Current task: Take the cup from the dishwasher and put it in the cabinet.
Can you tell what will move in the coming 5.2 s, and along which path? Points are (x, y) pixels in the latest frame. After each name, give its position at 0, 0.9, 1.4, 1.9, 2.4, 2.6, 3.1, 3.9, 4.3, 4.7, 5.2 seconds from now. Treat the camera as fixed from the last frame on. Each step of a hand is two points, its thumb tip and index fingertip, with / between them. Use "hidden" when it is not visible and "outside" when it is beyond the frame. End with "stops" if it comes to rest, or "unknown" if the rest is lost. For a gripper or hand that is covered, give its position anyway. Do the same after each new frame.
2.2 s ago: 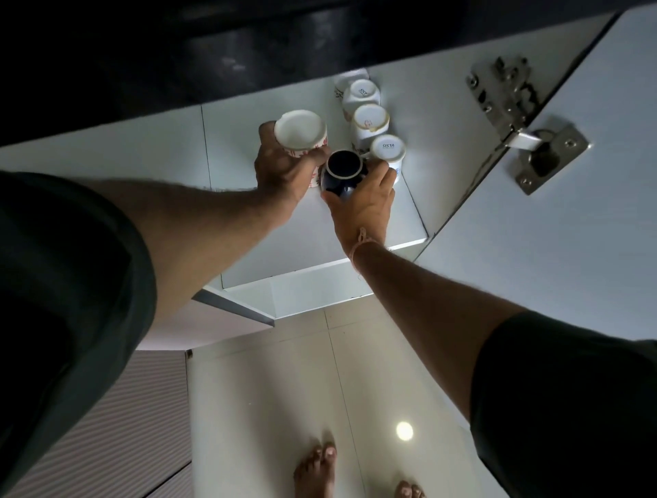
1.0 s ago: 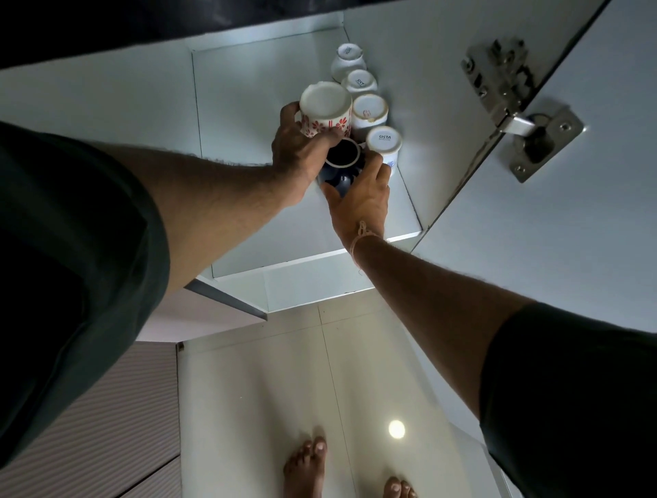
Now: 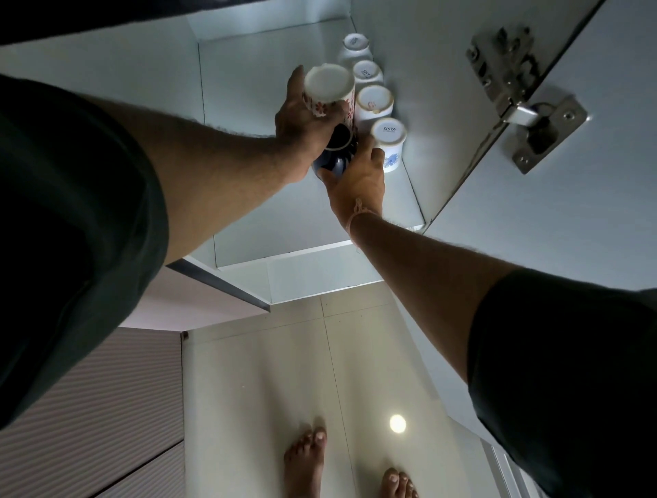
white mug with black dots: hidden outside outside outside outside outside outside outside hidden hidden (319, 251)
left hand: (344, 106)/(304, 71) (378, 250)/(320, 211) unknown
right hand: (317, 156)/(356, 137) (377, 250)/(415, 209) unknown

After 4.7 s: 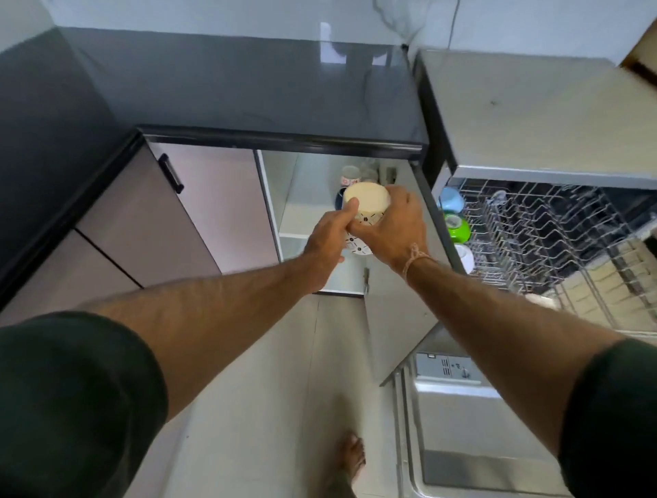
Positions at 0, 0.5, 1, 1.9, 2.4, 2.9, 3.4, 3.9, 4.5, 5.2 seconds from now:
white mug with black dots: (364, 214) (324, 216) (318, 204) hidden hidden (350, 160) hidden hidden hidden hidden
pink base cabinet door: (402, 298) (402, 298) (402, 298) (402, 298) (402, 298) (402, 298) (402, 298) (402, 298) (369, 245) (334, 202)
left hand: (353, 202)/(354, 215) (334, 223)/(319, 209) (326, 207)/(311, 198) unknown
right hand: (345, 217)/(384, 186) (318, 225)/(334, 203) (323, 205)/(322, 201) (308, 214)/(314, 205) (308, 221)/(311, 211) (307, 222)/(310, 211) (333, 244)/(337, 233) (388, 215)/(382, 202) (365, 236)/(360, 212) (299, 210)/(299, 166)

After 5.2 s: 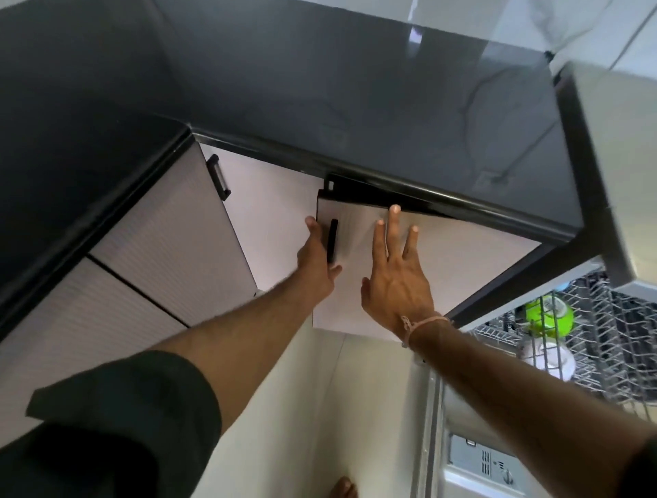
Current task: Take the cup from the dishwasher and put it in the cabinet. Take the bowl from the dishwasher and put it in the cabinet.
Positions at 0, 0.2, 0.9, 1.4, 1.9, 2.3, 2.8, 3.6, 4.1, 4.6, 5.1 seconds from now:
left hand: (313, 217)/(327, 231) (319, 199)/(330, 217) (338, 204)/(341, 221) (337, 203)/(346, 220) (298, 220)/(305, 230) unknown
right hand: (369, 275)/(385, 219) (379, 272)/(385, 219) (471, 349)/(470, 316) (559, 367)/(550, 345) (500, 297)/(492, 265) outside unknown

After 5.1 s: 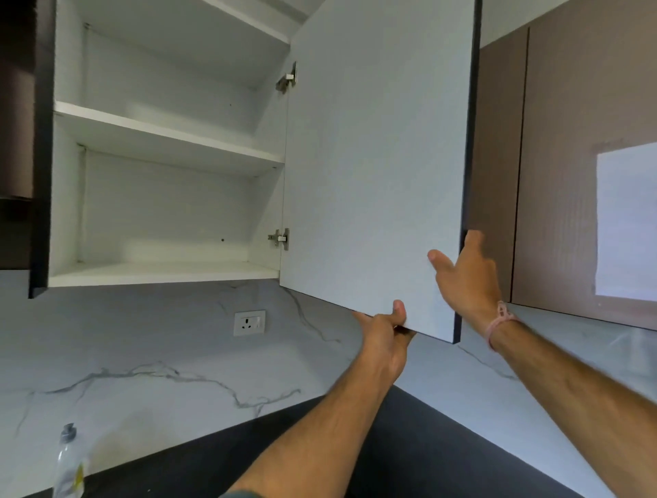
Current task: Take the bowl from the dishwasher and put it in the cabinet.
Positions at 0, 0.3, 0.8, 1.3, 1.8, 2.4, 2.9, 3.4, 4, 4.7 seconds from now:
brown wall cabinet door: (378, 159) (385, 174) (390, 183) (341, 221) stops
left hand: (409, 310)/(376, 287) (422, 312)/(380, 291) (426, 310)/(395, 292) (486, 362)/(465, 367) outside unknown
right hand: (432, 250)/(455, 241) (454, 251)/(477, 244) (450, 264)/(481, 252) (490, 369)/(528, 355) outside unknown

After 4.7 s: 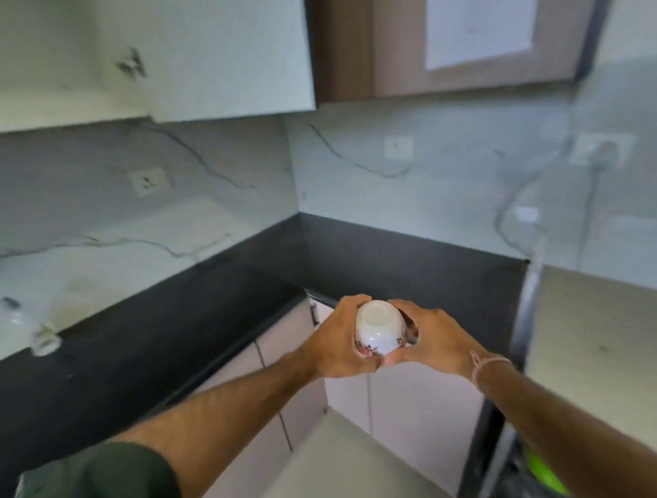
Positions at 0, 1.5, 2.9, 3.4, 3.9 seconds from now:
white bowl with red flowers: (381, 328) (89, 101) (60, 96) stops
left hand: (382, 364)/(371, 303) (90, 122)/(85, 105) (67, 118)/(63, 119) unknown
right hand: (383, 364)/(382, 307) (103, 114)/(105, 112) (107, 126)/(114, 118) (273, 268)/(284, 264) (474, 461)/(475, 462)

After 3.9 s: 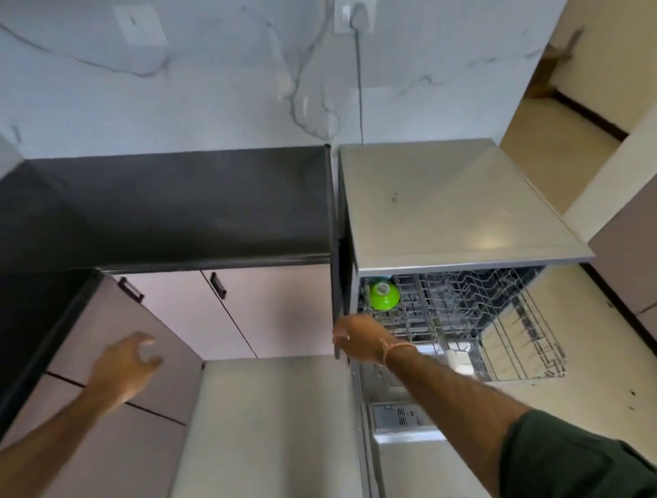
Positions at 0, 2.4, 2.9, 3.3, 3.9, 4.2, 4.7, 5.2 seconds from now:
round green bowl: (384, 296) (412, 308) (378, 351) (166, 394) hidden hidden hidden hidden
light blue bowl: (378, 279) (402, 272) (390, 302) (247, 300) hidden hidden hidden hidden
left hand: (164, 360)/(154, 342) (417, 324)/(397, 291) (390, 361)/(347, 318) (224, 385)/(140, 329) unknown
right hand: (337, 336)/(337, 335) (395, 284)/(402, 264) (382, 322)/(399, 289) (231, 337)/(261, 265) unknown

